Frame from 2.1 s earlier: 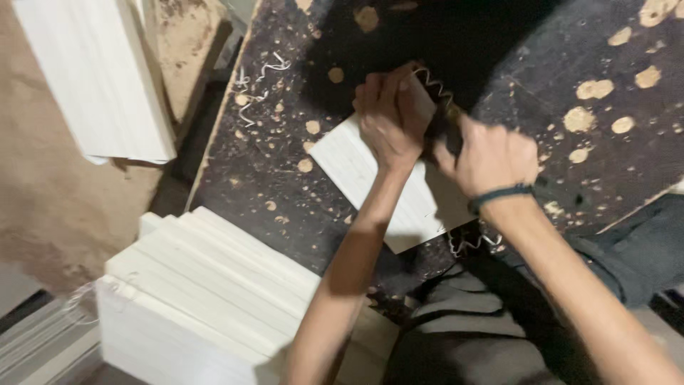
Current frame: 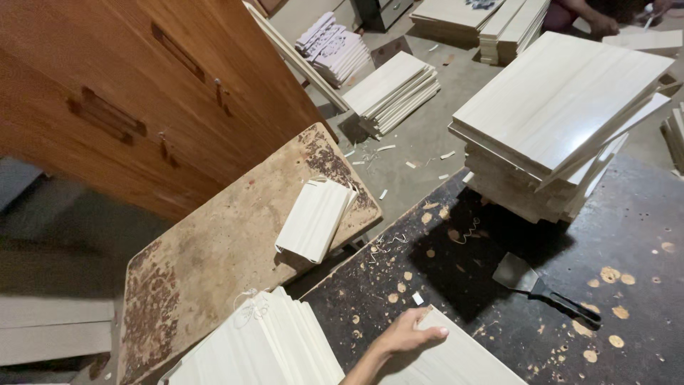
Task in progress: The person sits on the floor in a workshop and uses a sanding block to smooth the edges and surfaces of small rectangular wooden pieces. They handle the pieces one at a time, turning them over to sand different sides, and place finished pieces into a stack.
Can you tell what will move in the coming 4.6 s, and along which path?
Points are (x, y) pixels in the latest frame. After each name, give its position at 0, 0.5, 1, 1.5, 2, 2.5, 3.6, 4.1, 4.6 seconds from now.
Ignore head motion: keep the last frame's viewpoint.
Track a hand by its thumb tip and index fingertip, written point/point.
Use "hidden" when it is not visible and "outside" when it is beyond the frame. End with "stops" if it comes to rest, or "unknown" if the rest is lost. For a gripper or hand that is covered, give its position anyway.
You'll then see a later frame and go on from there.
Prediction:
pale rectangular wooden panel: (454, 361) (475, 371) outside outside (654, 278) stops
metal scraper with black handle: (540, 287) (540, 287) (540, 287) (540, 287) (540, 287) outside outside (531, 382) (542, 355)
small pale wooden panel with loose edge banding: (313, 219) (313, 219) (313, 219) (313, 219) (313, 219) (312, 223) (459, 333) (448, 320) (464, 317)
left hand: (448, 332)/(433, 311) (430, 342)/(424, 329) (524, 302)/(531, 306) (423, 349)/(424, 316) (397, 247)/(415, 233) (323, 267)/(314, 234) (394, 339)/(419, 343) (410, 293)/(414, 279) (443, 270)/(437, 261)

